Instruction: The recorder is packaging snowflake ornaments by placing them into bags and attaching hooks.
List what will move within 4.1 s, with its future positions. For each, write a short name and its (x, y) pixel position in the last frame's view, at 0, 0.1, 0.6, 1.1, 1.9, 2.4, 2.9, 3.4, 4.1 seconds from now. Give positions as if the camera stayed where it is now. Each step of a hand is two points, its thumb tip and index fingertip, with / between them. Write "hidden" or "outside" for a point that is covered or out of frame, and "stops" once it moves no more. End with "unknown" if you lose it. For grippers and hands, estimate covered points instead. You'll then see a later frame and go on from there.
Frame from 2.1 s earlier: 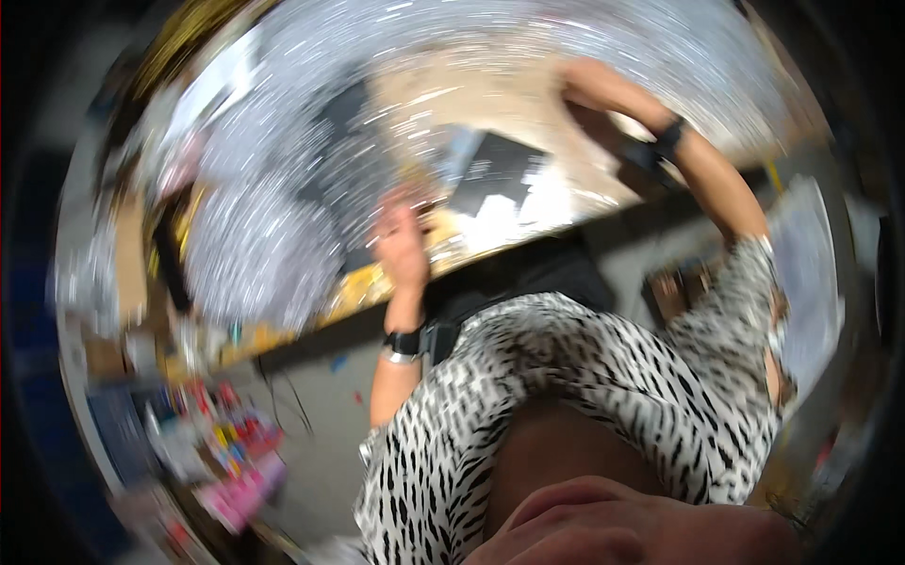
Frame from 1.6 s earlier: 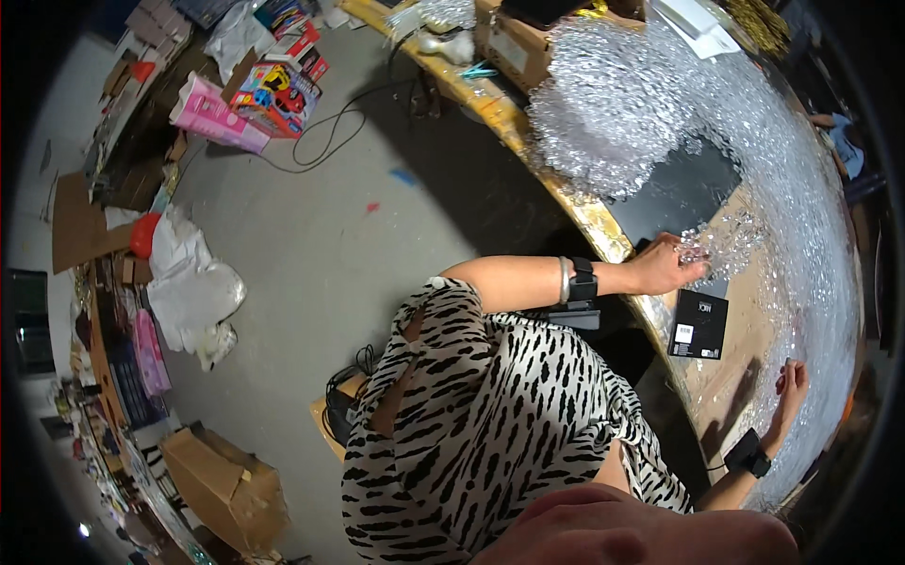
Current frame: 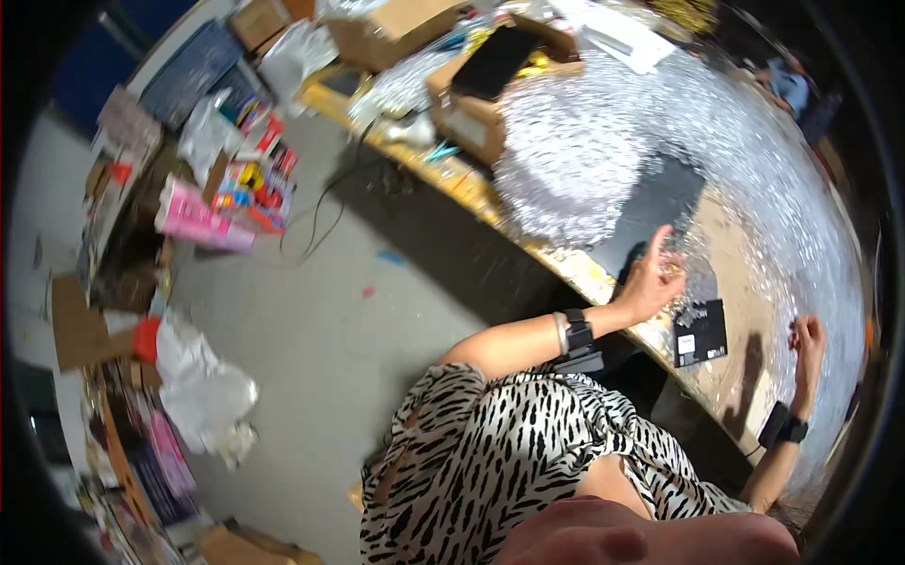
clear plastic snowflake ornament: (693, 280) (699, 285) (715, 291) (715, 324) (740, 348) stops
left hand: (687, 284)/(675, 228) (683, 283)/(668, 224) (679, 268)/(683, 237) (667, 341)/(693, 351) (737, 304)/(748, 285) (748, 310)/(736, 339) (732, 320)/(723, 344) (734, 328)/(731, 331) (722, 347)/(716, 352)
right hand: (805, 321)/(801, 326) (801, 331)/(798, 338) (808, 347)/(802, 356) (802, 343)/(799, 350) (779, 330)/(770, 335) (755, 345)/(743, 348) (745, 338)/(733, 340) (736, 344)/(726, 352) (743, 333)/(734, 331)

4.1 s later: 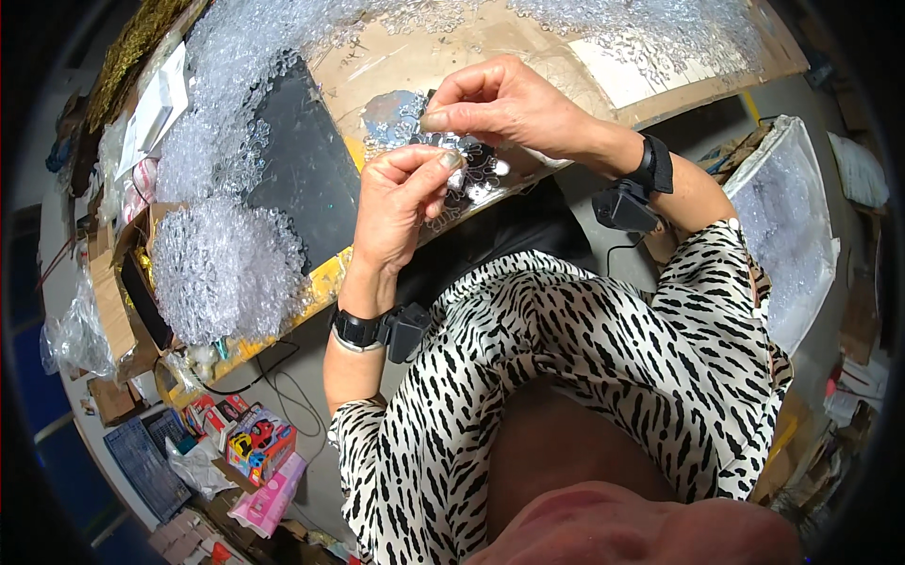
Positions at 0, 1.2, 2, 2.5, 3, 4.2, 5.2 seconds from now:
left hand: (450, 155)/(458, 162) (485, 219)/(482, 233) (489, 213)/(481, 229) (491, 210)/(484, 225) (435, 129)/(398, 89) (386, 124)/(380, 103) (361, 146)/(367, 116)
right hand: (436, 123)/(433, 131) (510, 224)/(514, 217) (508, 222)/(480, 178) (509, 221)/(511, 217) (491, 184)/(500, 189) (443, 121)/(445, 136) (476, 130)/(482, 127)

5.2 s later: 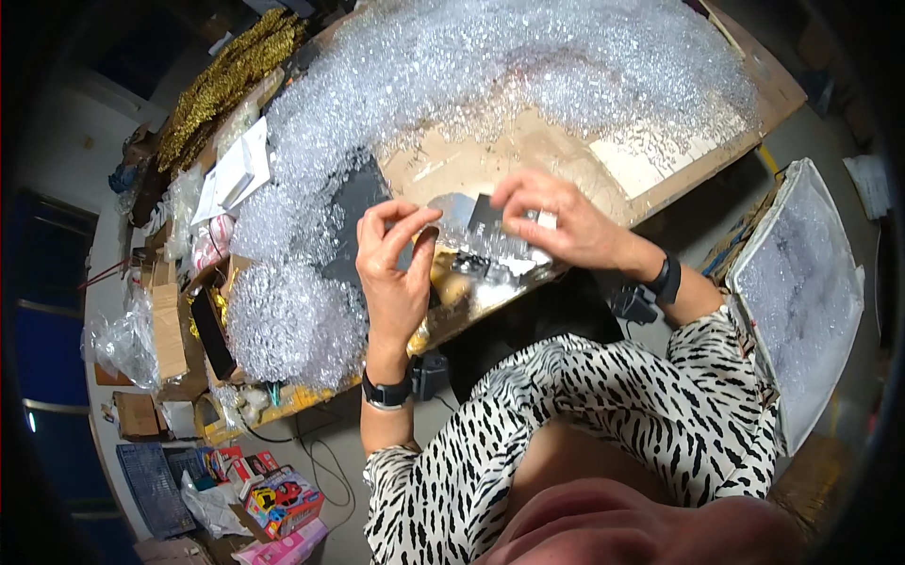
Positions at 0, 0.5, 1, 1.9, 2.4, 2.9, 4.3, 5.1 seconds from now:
clear plastic snowflake ornament: (484, 254) (483, 246) (487, 236) (475, 253) (479, 251) (480, 251) (496, 257) (500, 250)
left hand: (428, 237)/(433, 215) (476, 246)/(474, 211) (452, 240)/(447, 227) (462, 231)/(455, 219) (465, 230)/(458, 218) (467, 229)/(460, 214) (485, 230)/(491, 217) (476, 215)/(474, 207)
right hand: (513, 228)/(517, 225) (505, 266)/(506, 261) (509, 263)/(508, 261) (484, 226)/(484, 237) (487, 224)/(487, 223) (487, 221)/(486, 217) (499, 229)/(509, 230) (498, 208)/(490, 209)

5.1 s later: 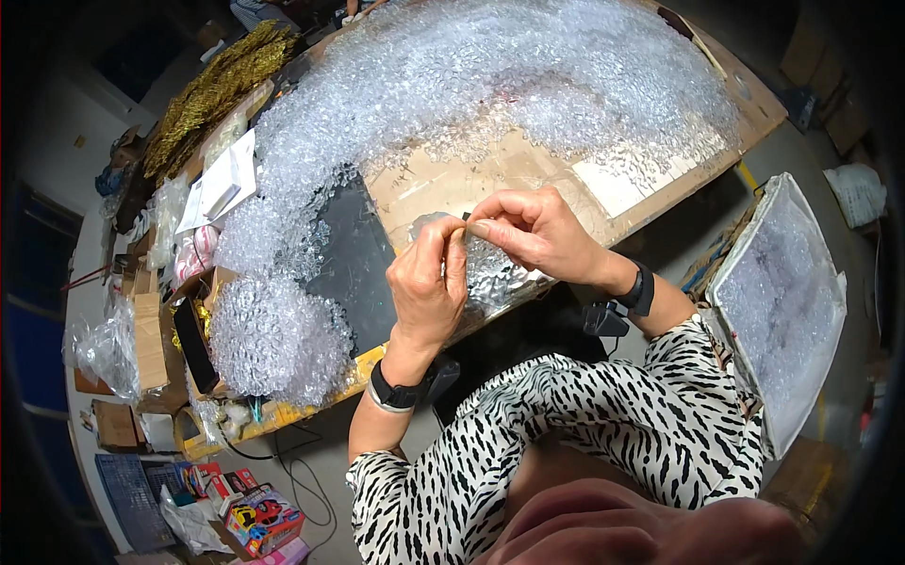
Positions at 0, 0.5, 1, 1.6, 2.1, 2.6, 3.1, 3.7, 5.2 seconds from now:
clear plastic snowflake ornament: (484, 268) (482, 270) (450, 263) (465, 328) (489, 362) (501, 360) (497, 359) stops
left hand: (459, 234)/(457, 226) (469, 235)/(454, 216) (446, 227)/(446, 213) (443, 264)/(450, 260) (480, 294)/(485, 292) (501, 291)/(506, 292) (490, 288)/(493, 287) (476, 287)/(481, 286) (484, 299)/(495, 303)
right hand: (481, 228)/(474, 228) (470, 228)/(467, 235) (449, 213)/(446, 218) (473, 251)/(484, 256) (510, 250)/(527, 271) (490, 259)/(499, 266) (501, 287)/(509, 284) (516, 280)/(516, 296) (491, 290)/(493, 294)

